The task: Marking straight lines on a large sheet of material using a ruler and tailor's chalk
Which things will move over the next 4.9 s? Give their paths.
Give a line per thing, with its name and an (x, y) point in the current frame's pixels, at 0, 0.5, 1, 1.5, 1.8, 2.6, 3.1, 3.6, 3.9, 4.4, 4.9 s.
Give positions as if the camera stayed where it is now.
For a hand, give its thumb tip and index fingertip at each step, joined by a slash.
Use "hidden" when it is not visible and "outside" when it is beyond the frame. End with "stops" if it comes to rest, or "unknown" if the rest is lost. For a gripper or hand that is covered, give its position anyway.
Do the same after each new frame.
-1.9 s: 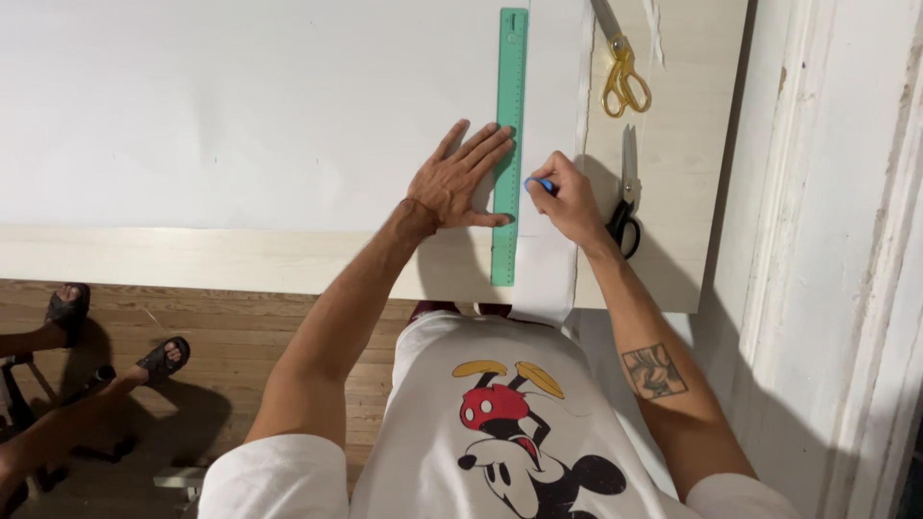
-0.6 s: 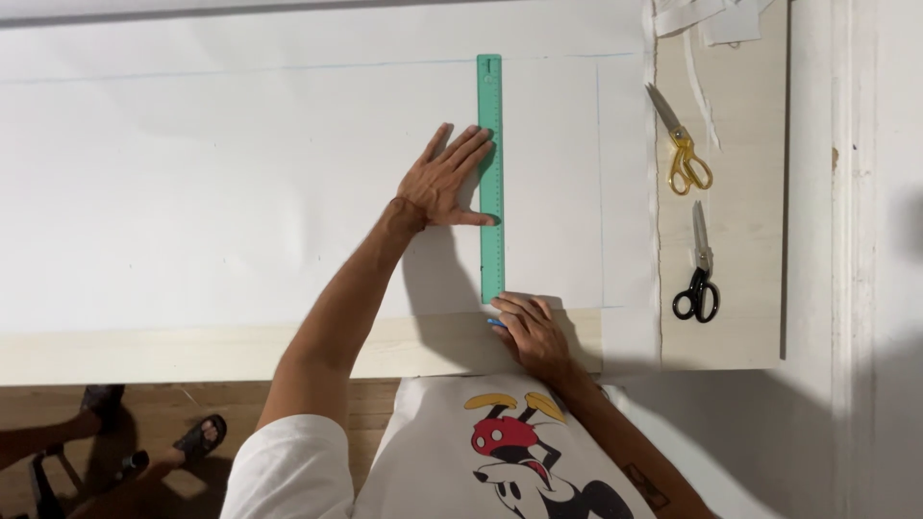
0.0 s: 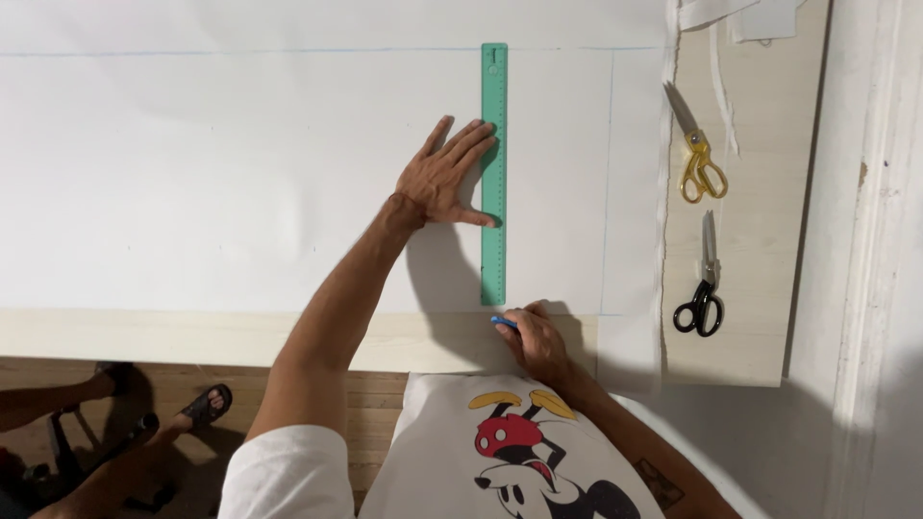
blue tailor's chalk: (505, 323) (506, 319) (518, 291) (521, 263) (523, 262) (523, 257) (524, 259) (547, 237) (560, 238) (559, 242) (551, 242)
right hand: (497, 330)/(503, 321) (498, 324)/(504, 317) (516, 290)/(515, 290) (522, 258)/(524, 267) (523, 256)/(523, 266) (525, 250)/(523, 259) (526, 252)/(524, 260) (553, 237)/(557, 229) (565, 235)/(569, 227) (564, 241)/(568, 232) (556, 242)/(561, 233)

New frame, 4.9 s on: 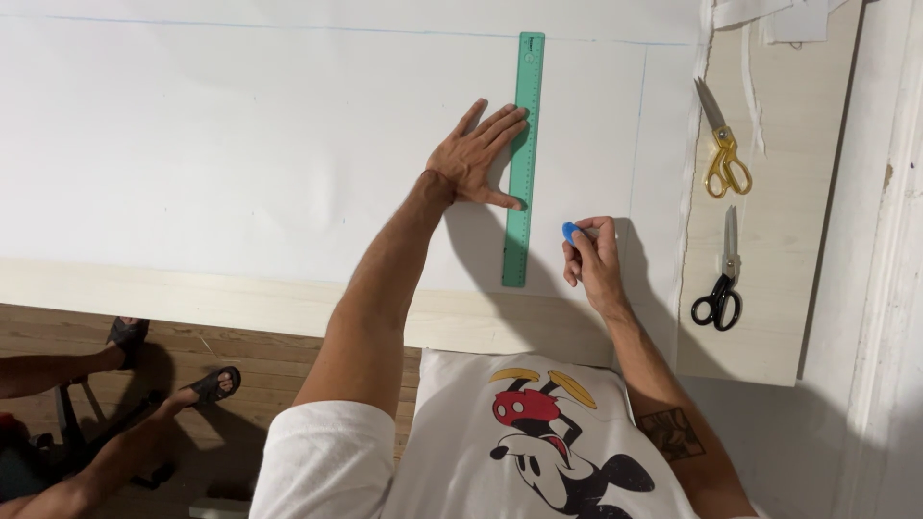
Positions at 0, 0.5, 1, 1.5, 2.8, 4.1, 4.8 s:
green plastic ruler: (522, 159) (523, 161) (522, 158) (519, 156) (521, 153) (517, 190) (517, 189)
blue tailor's chalk: (571, 232) (569, 188) (548, 110) (546, 100) (538, 253) (537, 253) (536, 291)
left hand: (525, 210)/(527, 123) (523, 214)/(528, 124) (522, 212)/(528, 121) (521, 209)/(526, 120) (525, 207)/(526, 118) (519, 231)/(519, 140) (518, 232)/(518, 138)
right hand: (577, 232)/(581, 224) (569, 189)/(575, 180) (543, 114)/(550, 106) (538, 98)/(544, 93) (530, 259)/(537, 254) (532, 257)/(543, 256) (528, 293)/(536, 292)

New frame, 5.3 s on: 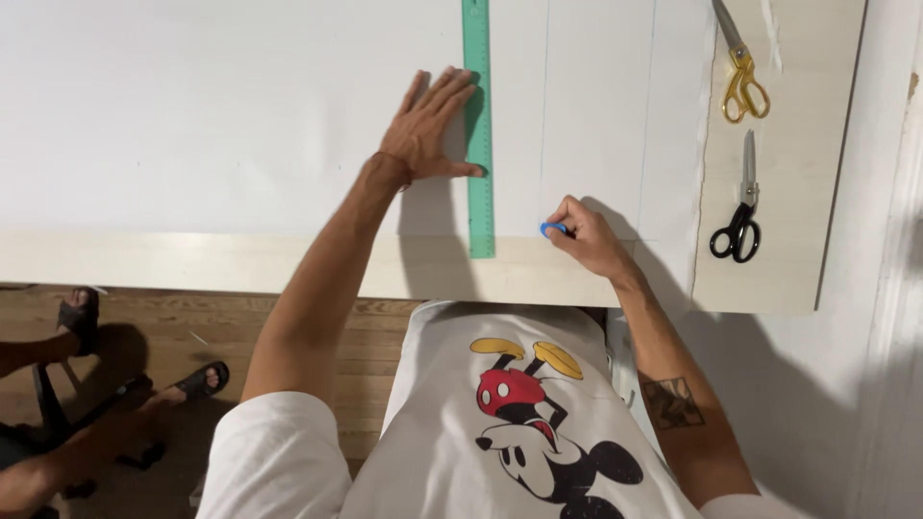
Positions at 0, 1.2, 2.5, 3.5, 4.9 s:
green plastic ruler: (479, 123) (416, 89) (419, 86) stops
blue tailor's chalk: (552, 229) (423, 246) (463, 227) (447, 34) (449, 198)
left hand: (485, 177)/(473, 83) (426, 139)/(428, 51) (425, 139)/(424, 46) stops
right hand: (546, 231)/(557, 230) (421, 250)/(427, 242) (457, 230)/(461, 224) (438, 39)/(445, 31) (437, 203)/(450, 202)

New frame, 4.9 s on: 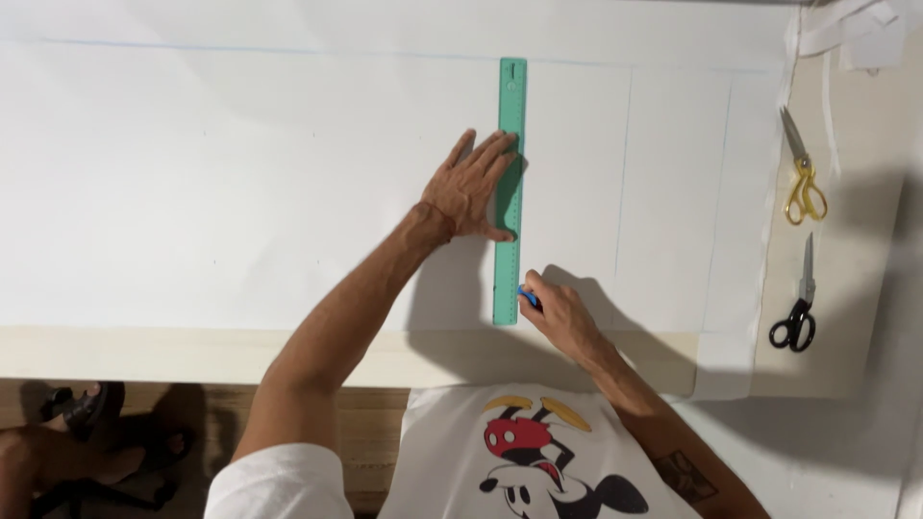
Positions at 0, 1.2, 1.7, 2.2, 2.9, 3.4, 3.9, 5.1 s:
green plastic ruler: (509, 190) (507, 215) (509, 215) (509, 216) (421, 221) (403, 200) (396, 193) (398, 200)
blue tailor's chalk: (529, 297) (530, 274) (531, 274) (526, 325) (575, 310) (410, 363) (399, 350) (433, 211)
left hand: (509, 244)/(514, 156) (507, 310)/(514, 230) (507, 309)/(516, 231) (509, 310)/(513, 229) (433, 320)/(430, 235) (410, 281)/(405, 191) (399, 253)/(401, 160) (400, 255)/(403, 161)
right hand: (517, 302)/(530, 300) (522, 278)/(528, 271) (521, 277)/(527, 271) (512, 331)/(523, 327) (580, 316)/(582, 305) (407, 365)/(414, 353) (395, 350)/(399, 336) (427, 216)/(438, 203)

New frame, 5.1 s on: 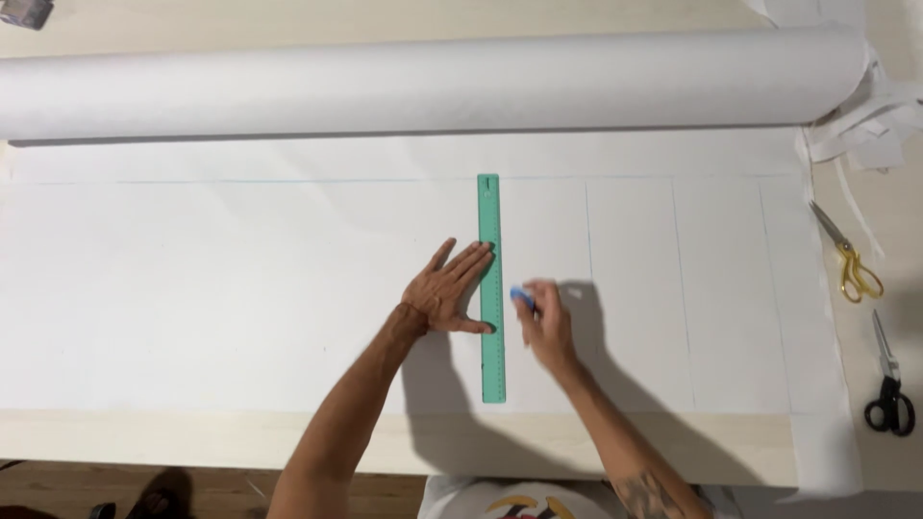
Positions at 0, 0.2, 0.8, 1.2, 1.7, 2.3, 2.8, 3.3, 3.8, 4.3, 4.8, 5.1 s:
green plastic ruler: (490, 287) (490, 284) (489, 279) (490, 277) (490, 274) (493, 274) (489, 311) (492, 310) (486, 312) (423, 325) (397, 284) (396, 279)
blue tailor's chalk: (521, 296) (512, 235) (510, 225) (509, 175) (512, 230) (519, 404) (521, 388) (522, 389) (534, 390) (485, 462) (400, 433) (395, 429)
left hand: (493, 335)/(494, 254) (493, 334)/(494, 252) (494, 327)/(494, 251) (493, 326)/(493, 250) (492, 329)/(492, 250) (495, 330)/(495, 250) (496, 372)/(491, 289) (500, 371)/(494, 287) (491, 373)/(489, 287) (429, 383)/(424, 296) (398, 329)/(398, 248) (397, 322)/(401, 243)
right hand: (516, 300)/(524, 289) (504, 236)/(513, 232) (502, 224)/(509, 224) (500, 173)/(508, 172) (500, 235)/(511, 228) (509, 407)/(516, 405) (515, 393)/(519, 386) (513, 395)/(519, 390) (536, 390)/(538, 382) (480, 473)/(480, 461) (395, 436)/(407, 424) (388, 432)/(400, 421)

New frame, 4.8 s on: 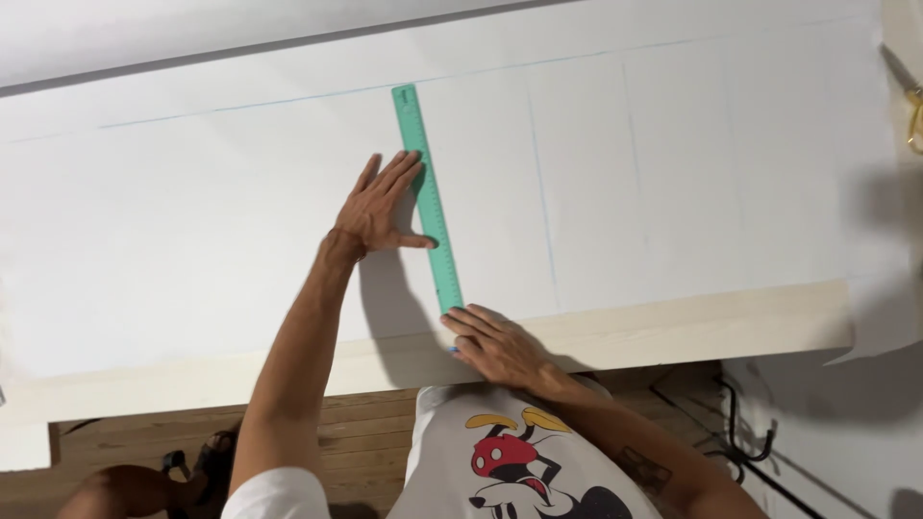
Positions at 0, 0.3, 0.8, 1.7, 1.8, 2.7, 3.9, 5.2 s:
blue tailor's chalk: (454, 350) (450, 347) (450, 343) (449, 342) (447, 342) (462, 172) (451, 138) (473, 295)
left hand: (436, 250)/(422, 165) (434, 243)/(425, 159) (437, 241)/(426, 158) (436, 242)/(426, 155) (436, 242)/(426, 155) (434, 244)/(425, 155) (433, 241)/(426, 154) (438, 282)/(432, 197)
right hand: (450, 353)/(460, 342) (444, 351)/(453, 339) (445, 350)/(453, 337) (443, 347)/(452, 337) (443, 348)/(452, 337) (452, 173)/(465, 165) (435, 141)/(445, 134) (466, 303)/(471, 297)

